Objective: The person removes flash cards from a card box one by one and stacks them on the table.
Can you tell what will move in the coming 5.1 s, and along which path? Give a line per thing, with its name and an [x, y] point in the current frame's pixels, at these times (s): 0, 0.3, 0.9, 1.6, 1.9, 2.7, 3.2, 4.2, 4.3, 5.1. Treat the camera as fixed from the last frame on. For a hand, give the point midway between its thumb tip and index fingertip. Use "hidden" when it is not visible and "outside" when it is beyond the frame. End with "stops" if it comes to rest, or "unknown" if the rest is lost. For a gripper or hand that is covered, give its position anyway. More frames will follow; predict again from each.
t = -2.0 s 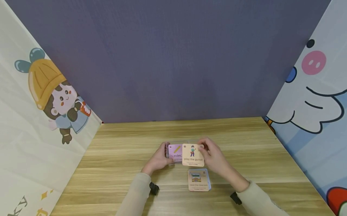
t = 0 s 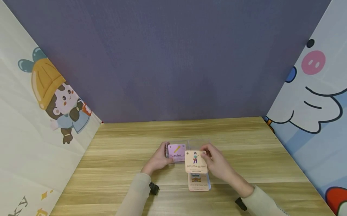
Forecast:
beige 'play the guitar' flash card: [196, 161] [197, 163] [200, 167] [200, 170] [201, 171] [201, 175] [201, 177] [201, 178] stops
right hand: [202, 154] [203, 156] [205, 160] [205, 163] [205, 164] [204, 168] [205, 169] [205, 171] [205, 172] [206, 174]

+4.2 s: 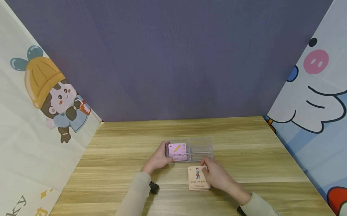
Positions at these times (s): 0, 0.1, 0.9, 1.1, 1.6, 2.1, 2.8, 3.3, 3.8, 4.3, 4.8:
right hand: [204, 170] [204, 170] [204, 173] [204, 173] [204, 173] [205, 173] [203, 167] [200, 164] [198, 159] [198, 154] [195, 151]

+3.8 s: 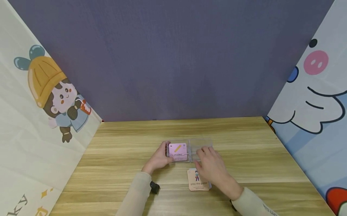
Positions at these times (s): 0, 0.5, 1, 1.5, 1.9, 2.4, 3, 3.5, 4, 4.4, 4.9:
right hand: [198, 159] [197, 154] [195, 151] [193, 148] [191, 147] [190, 145] [188, 145] [186, 145] [184, 146] stops

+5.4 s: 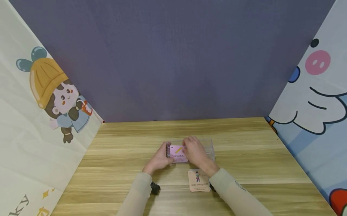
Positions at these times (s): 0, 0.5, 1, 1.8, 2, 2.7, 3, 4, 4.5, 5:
pink 'ruler' flash card: [179, 153] [180, 152] [180, 149] [181, 147] [181, 147] [182, 146] [183, 147] [185, 149] [187, 151] [189, 152]
right hand: [184, 149] [185, 147] [185, 144] [185, 142] [186, 141] [187, 141] [188, 141] [191, 142] [193, 144] [195, 146]

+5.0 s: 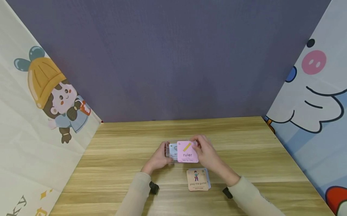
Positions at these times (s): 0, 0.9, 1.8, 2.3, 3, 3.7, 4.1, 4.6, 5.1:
pink 'ruler' flash card: [188, 152] [191, 154] [193, 157] [194, 159] [195, 163] [197, 165] [198, 167] stops
right hand: [194, 145] [197, 148] [199, 150] [199, 152] [201, 156] [202, 159] [203, 160] stops

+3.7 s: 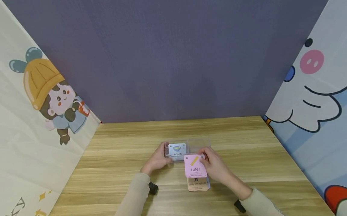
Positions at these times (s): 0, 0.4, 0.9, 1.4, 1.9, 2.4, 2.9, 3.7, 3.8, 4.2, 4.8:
pink 'ruler' flash card: [195, 166] [197, 168] [197, 169] [197, 170] [197, 173] [196, 175] [197, 176] [197, 178] [197, 178] [197, 179] [195, 182]
right hand: [201, 159] [202, 161] [202, 162] [202, 163] [201, 166] [201, 168] [202, 169] [201, 171] [202, 171] [201, 172] [200, 176]

